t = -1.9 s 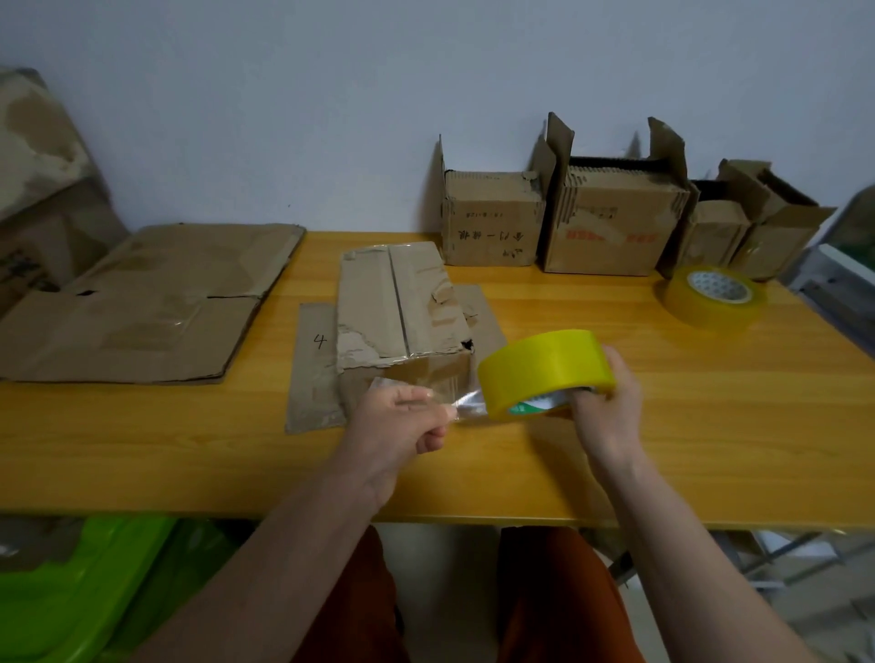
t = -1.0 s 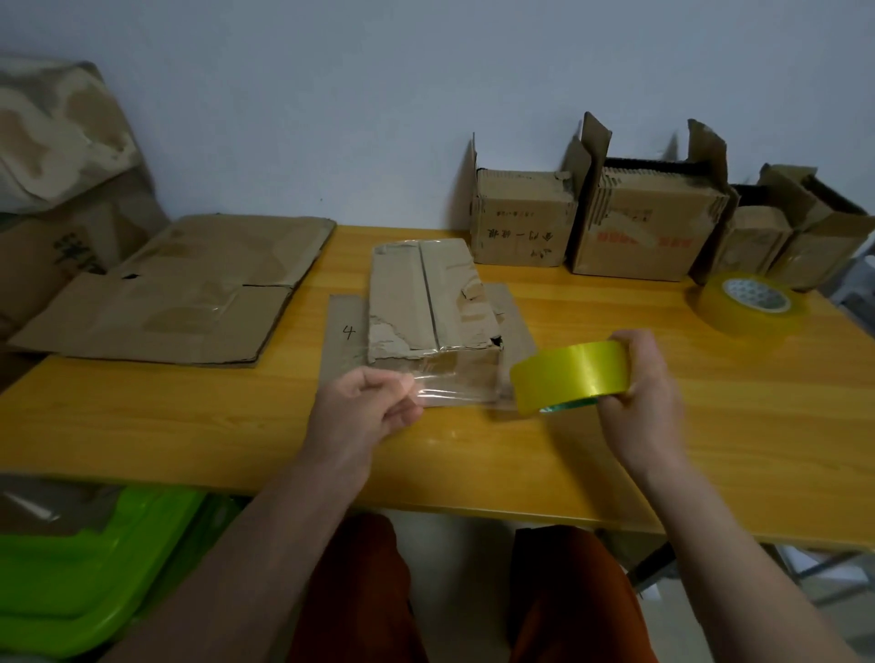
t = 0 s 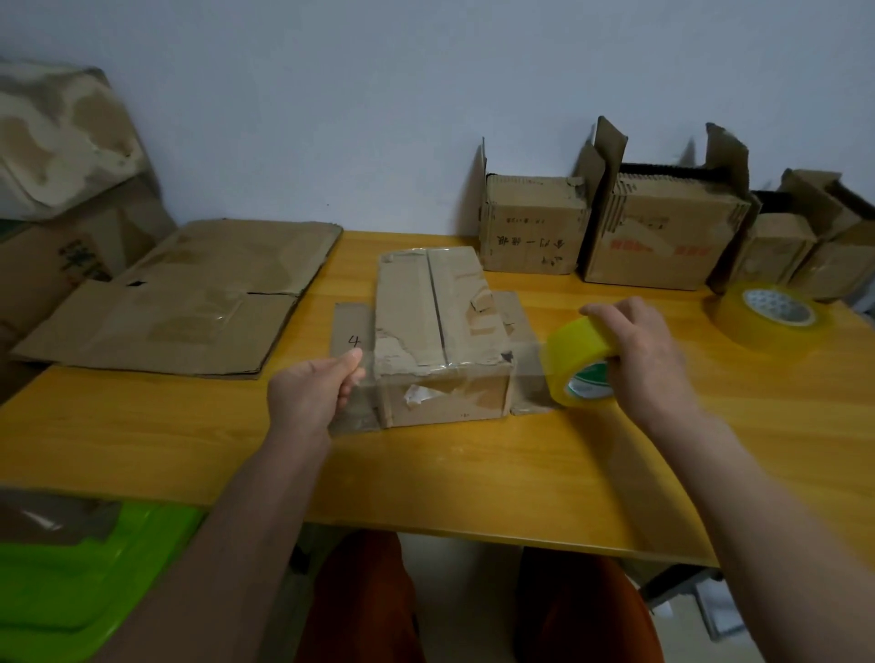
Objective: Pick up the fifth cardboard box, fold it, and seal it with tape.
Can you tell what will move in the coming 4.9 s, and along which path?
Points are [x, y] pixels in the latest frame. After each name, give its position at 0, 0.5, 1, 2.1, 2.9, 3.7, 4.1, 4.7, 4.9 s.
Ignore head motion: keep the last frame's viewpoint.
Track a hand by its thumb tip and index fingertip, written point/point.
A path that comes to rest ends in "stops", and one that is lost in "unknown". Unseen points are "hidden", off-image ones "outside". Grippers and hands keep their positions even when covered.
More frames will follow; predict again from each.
small cardboard box marked 4: [440, 335] [440, 335] [440, 335] [473, 340] [520, 334] [494, 332] stops
yellow tape roll with green core: [585, 361] [580, 377] [571, 381] [510, 460] [452, 423] [449, 417] [458, 432] [447, 449] [450, 450]
small white box cutter: hidden hidden hidden [626, 368] [636, 367] [450, 320] [453, 326] [459, 322] [455, 360]
left hand: [358, 352]/[355, 370] [381, 391]/[370, 399] [419, 374]/[418, 347] [452, 391]/[472, 341] [454, 353]/[487, 319] [470, 408]/[446, 359] [482, 409]/[455, 390] [443, 382]/[441, 396] [437, 385]/[438, 395]
right hand: [615, 360]/[590, 308] [543, 382]/[518, 322] [561, 378]/[528, 317] [478, 436]/[460, 391] [633, 372]/[628, 353] [449, 325]/[452, 333] [450, 330]/[456, 340] [461, 326]/[453, 322] [465, 366]/[455, 352]

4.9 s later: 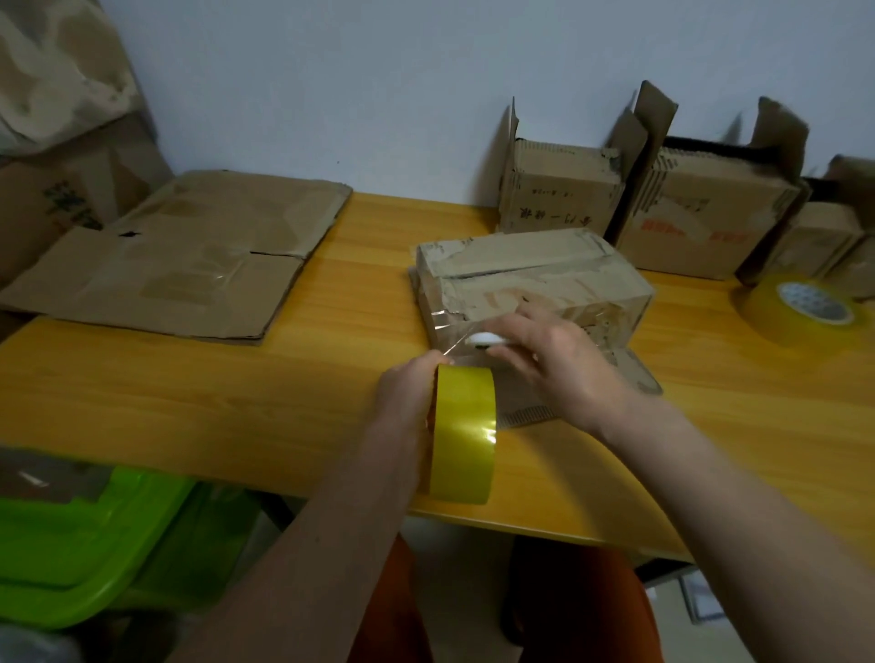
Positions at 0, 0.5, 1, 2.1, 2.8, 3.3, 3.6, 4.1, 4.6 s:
yellow tape roll with green core: [462, 432] [460, 434] [459, 433] [456, 444] [456, 446] [461, 440] [459, 442] [588, 387] [733, 402]
small white box cutter: [487, 339] [561, 363] [604, 411] stops
left hand: [455, 364]/[456, 375] [454, 371]/[449, 379] [465, 364]/[460, 375] [444, 363]/[444, 363] [453, 372]/[454, 352] [442, 366]/[435, 365] [440, 367]/[439, 367] [550, 319]/[566, 307] [549, 287]/[538, 282]
right hand: [490, 346]/[479, 330] [556, 367]/[556, 374] [508, 322]/[506, 286] [452, 346]/[460, 360] [464, 348]/[484, 377] [482, 356]/[480, 323] [466, 364]/[466, 374] [572, 392]/[586, 371] [707, 437]/[729, 399]

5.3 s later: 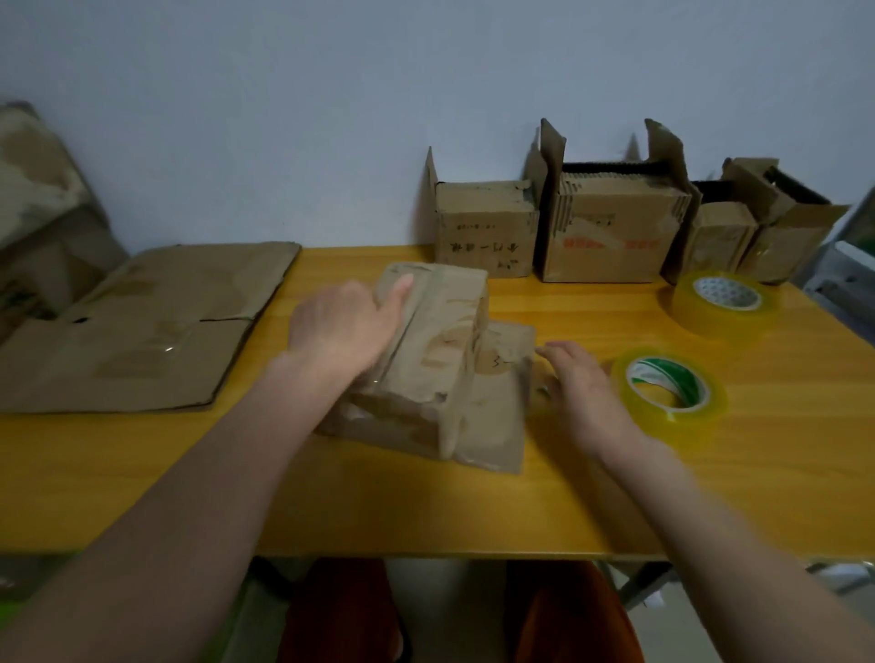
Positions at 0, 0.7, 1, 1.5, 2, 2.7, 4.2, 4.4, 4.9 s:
small cardboard box marked 4: [417, 358] [385, 356] [383, 355] [373, 363] [365, 367] [364, 362] [378, 350] [375, 353] [387, 354]
left hand: [409, 279]/[369, 332] [348, 396]/[354, 364] [394, 441]/[354, 362] [381, 481]/[360, 366] [346, 418]/[365, 369] [369, 401]/[360, 375] [393, 407]/[403, 372] [382, 408]/[392, 381] [384, 400]/[396, 379]
right hand: [549, 377]/[536, 350] [415, 379]/[420, 345] [416, 432]/[409, 336] [358, 435]/[361, 340] [369, 438]/[356, 351] [365, 417]/[382, 334] [428, 351]/[406, 320] [380, 367]/[368, 348] [364, 301]/[379, 272]

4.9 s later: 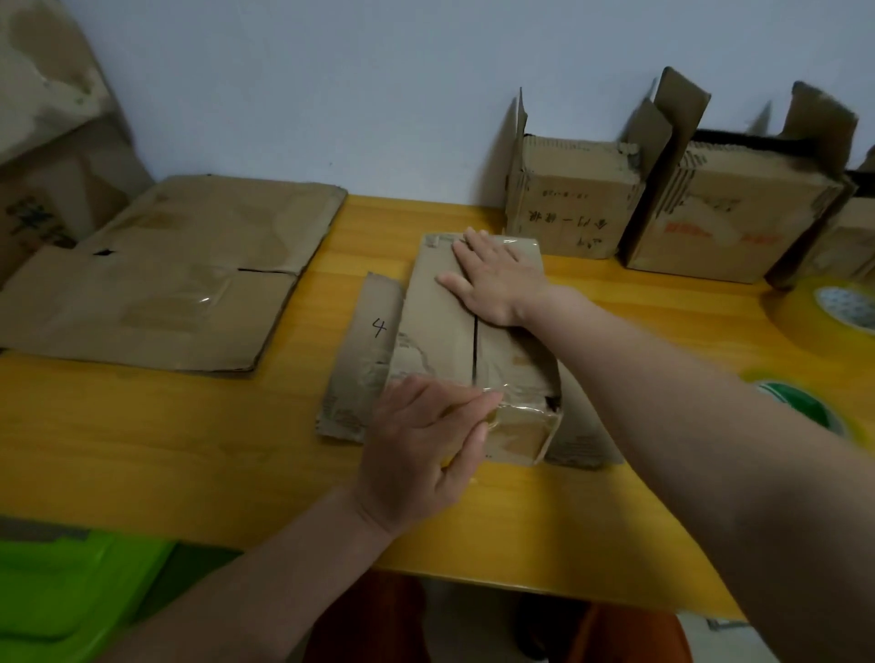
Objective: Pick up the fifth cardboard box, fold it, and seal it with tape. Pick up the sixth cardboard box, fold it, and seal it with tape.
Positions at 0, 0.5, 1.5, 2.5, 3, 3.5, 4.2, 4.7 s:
small cardboard box marked 4: [476, 344] [461, 370] [464, 315] [397, 212] [424, 190] [435, 176] stops
larger plain brown cardboard box: [175, 271] [175, 271] [175, 271] [175, 271] [175, 271] [175, 271] [137, 290] [256, 404]
left hand: [480, 406]/[493, 381] [409, 359]/[344, 324] [337, 305]/[308, 281] [297, 218]/[238, 207] [378, 236]/[350, 175] [307, 327]/[262, 283] [183, 430]/[144, 338] [349, 365]/[293, 299]
right hand: [441, 272]/[455, 238] [500, 255]/[520, 274] [632, 304]/[608, 311] [490, 275]/[492, 220] [487, 252]/[477, 222] [388, 287]/[395, 269] [198, 353]/[200, 337] [376, 416]/[377, 385]

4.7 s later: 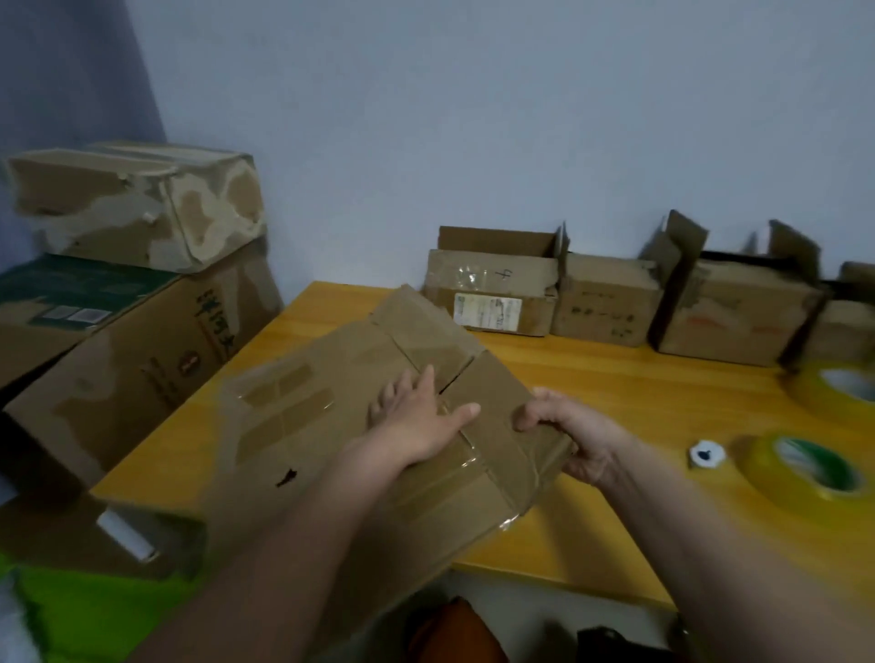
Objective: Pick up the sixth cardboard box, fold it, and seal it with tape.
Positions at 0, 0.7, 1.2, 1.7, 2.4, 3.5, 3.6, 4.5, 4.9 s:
larger plain brown cardboard box: [383, 444] [512, 426] [513, 384] [553, 374] [578, 376] [542, 401] [539, 401] [516, 393] [505, 400]
left hand: [477, 405]/[427, 361] [501, 311]/[513, 305] [451, 270]/[442, 261] [446, 314]/[429, 303] [578, 292]/[522, 335] [539, 357]/[496, 372] [526, 365]/[481, 320] [461, 317]/[390, 243] [463, 323]/[437, 281]
right hand: [513, 432]/[509, 413] [673, 365]/[687, 364] [781, 344]/[749, 283] [826, 298]/[784, 271] [748, 268]/[774, 298] [714, 330]/[750, 295] [704, 337]/[735, 310] [632, 343]/[627, 309] [608, 356]/[629, 305]

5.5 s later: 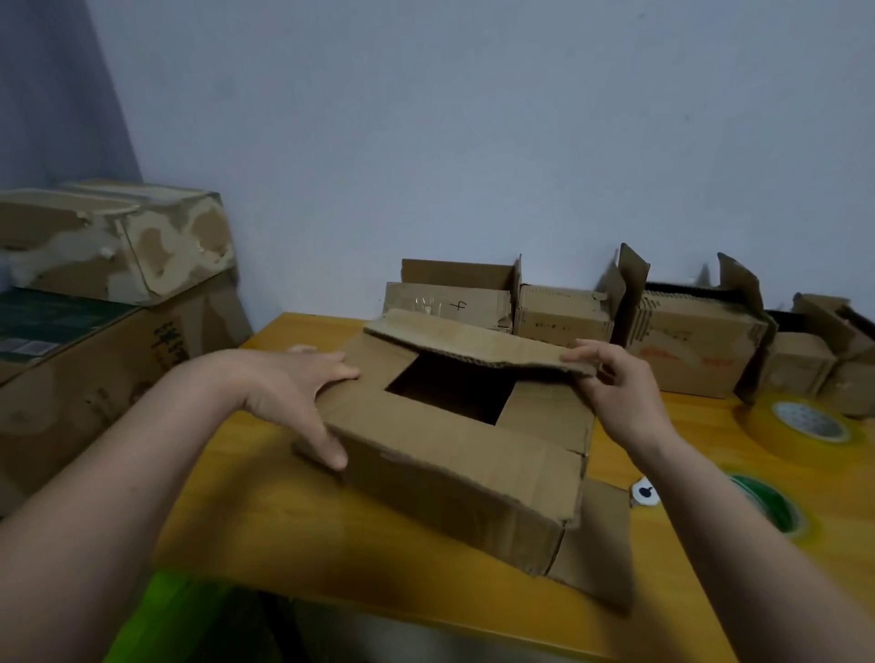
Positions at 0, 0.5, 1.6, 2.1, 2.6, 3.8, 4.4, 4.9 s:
yellow tape roll with green core: [763, 511] [763, 511] [763, 511] [760, 513] [732, 333] [570, 351] [553, 361] [551, 357]
larger plain brown cardboard box: [451, 444] [448, 440] [462, 440] [488, 442] [493, 436] [474, 433] stops
left hand: [355, 466]/[368, 373] [402, 361]/[342, 301] [589, 447]/[551, 367] [625, 433]/[587, 379] [632, 391]/[577, 334] [491, 350]/[514, 341] [469, 324]/[476, 329] [495, 356]/[496, 345]
right hand: [572, 373]/[560, 353] [587, 342]/[549, 360] [615, 369]/[591, 361] [727, 538]/[733, 507] [694, 365]/[696, 334] [551, 368]/[553, 333] [539, 400]/[539, 346] [534, 390]/[544, 342]

